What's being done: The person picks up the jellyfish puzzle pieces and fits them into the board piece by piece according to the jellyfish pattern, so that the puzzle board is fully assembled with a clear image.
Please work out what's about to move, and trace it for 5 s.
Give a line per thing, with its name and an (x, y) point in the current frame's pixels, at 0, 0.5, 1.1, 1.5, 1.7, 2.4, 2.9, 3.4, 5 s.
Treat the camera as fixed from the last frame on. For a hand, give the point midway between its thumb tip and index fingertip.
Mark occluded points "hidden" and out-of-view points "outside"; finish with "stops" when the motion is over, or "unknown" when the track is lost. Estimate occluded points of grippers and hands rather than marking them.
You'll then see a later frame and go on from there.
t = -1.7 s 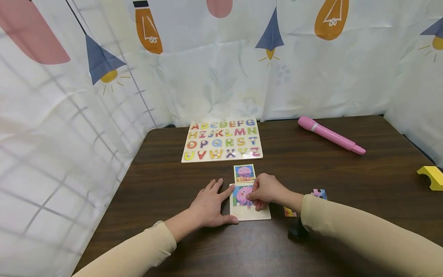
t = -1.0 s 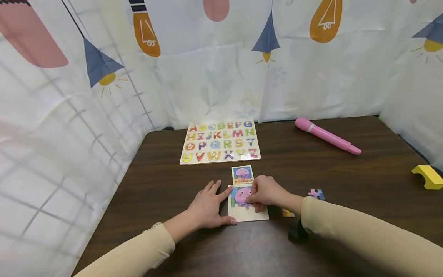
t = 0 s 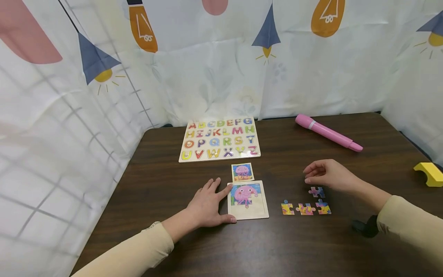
pink and blue jigsaw piece: (316, 192) (317, 191) (316, 186) (308, 179) (298, 178) (266, 185) (256, 195) stops
right hand: (300, 179) (316, 191) (315, 188) (306, 179) (297, 178) (263, 188) (254, 200) (254, 202) (256, 205)

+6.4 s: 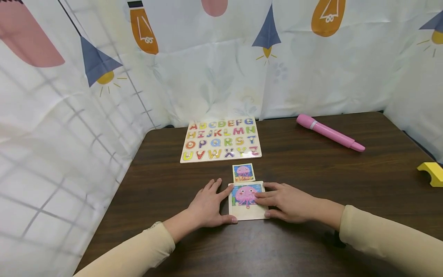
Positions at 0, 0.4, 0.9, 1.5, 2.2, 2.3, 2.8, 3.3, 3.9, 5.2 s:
yellow corner jigsaw piece with blue tab: (288, 212) (288, 212) (288, 212) (288, 212) (288, 212) (288, 212) (288, 212) (287, 208) (283, 205) (241, 206)

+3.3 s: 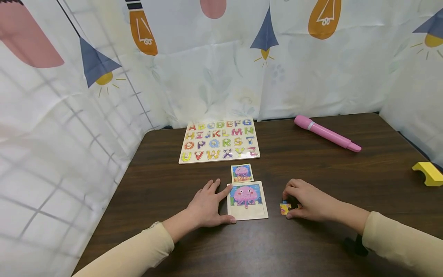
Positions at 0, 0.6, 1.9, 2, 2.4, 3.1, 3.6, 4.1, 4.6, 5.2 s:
yellow corner jigsaw piece with blue tab: (285, 208) (281, 204) (239, 206) (238, 208) stops
right hand: (280, 212) (277, 207) (235, 212) (234, 215) (233, 218) (235, 218) (236, 216) (238, 212) (242, 203) (253, 204)

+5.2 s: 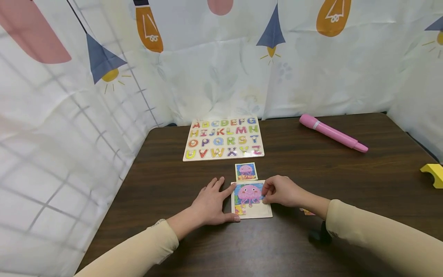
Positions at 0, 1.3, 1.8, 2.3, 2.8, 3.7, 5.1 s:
pink and orange edge jigsaw piece: (308, 212) (308, 212) (309, 209) (306, 208) (295, 198) (257, 202) (250, 209)
right hand: (257, 202) (280, 195) (306, 210) (302, 209) (291, 202) (253, 202) (247, 210)

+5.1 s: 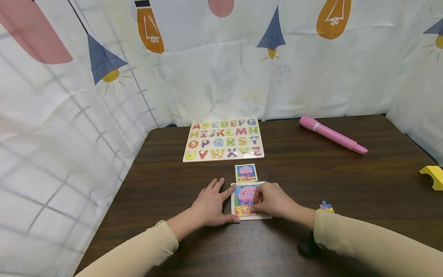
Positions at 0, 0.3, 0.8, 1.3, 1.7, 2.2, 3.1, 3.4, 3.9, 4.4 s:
right hand: (247, 211) (248, 209) (248, 209) (244, 210) (250, 211) (258, 201) (324, 204) (321, 211) (319, 211) (314, 204)

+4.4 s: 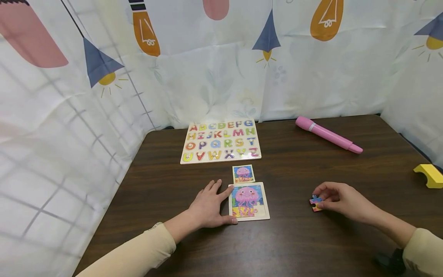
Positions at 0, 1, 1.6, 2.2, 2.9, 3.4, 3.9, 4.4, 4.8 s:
blue, yellow and pink corner jigsaw piece: (316, 203) (267, 202) (259, 208) (258, 210) stops
right hand: (311, 204) (264, 205) (255, 210) (254, 212) (255, 209) (255, 208) (255, 202) (243, 209) (242, 213)

